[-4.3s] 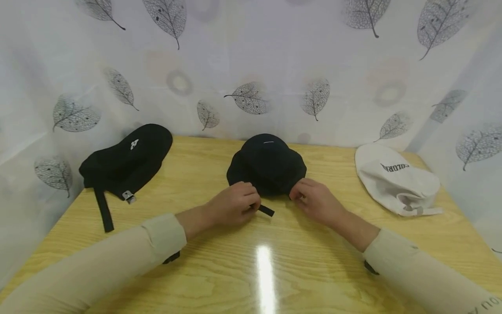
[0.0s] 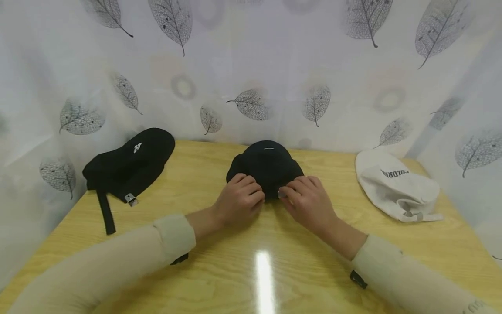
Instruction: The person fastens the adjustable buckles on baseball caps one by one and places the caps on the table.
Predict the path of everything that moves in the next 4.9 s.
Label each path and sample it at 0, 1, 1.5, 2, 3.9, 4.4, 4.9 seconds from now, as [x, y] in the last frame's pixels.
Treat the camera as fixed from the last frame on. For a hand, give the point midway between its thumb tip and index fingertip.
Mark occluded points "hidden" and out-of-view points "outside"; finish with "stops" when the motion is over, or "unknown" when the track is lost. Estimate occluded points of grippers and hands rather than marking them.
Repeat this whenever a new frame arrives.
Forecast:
right hand: [281, 193] [280, 195] [280, 197] [277, 198] [271, 199] [276, 202] [280, 199]

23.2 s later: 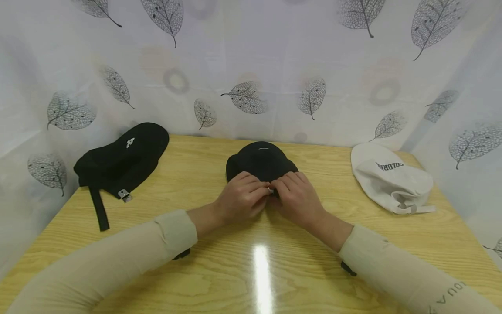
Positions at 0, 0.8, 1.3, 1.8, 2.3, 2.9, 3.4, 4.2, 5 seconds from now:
black baseball cap with small white lettering: [262, 168] [262, 169] [262, 170] [263, 169] [264, 170] [266, 171] [272, 173] stops
left hand: [269, 193] [265, 192] [265, 194] [263, 194] [247, 196] [219, 189] [211, 190] [194, 193] [154, 179]
right hand: [272, 190] [273, 190] [276, 194] [270, 194] [267, 200] [274, 198] [284, 199] [286, 204] [290, 207]

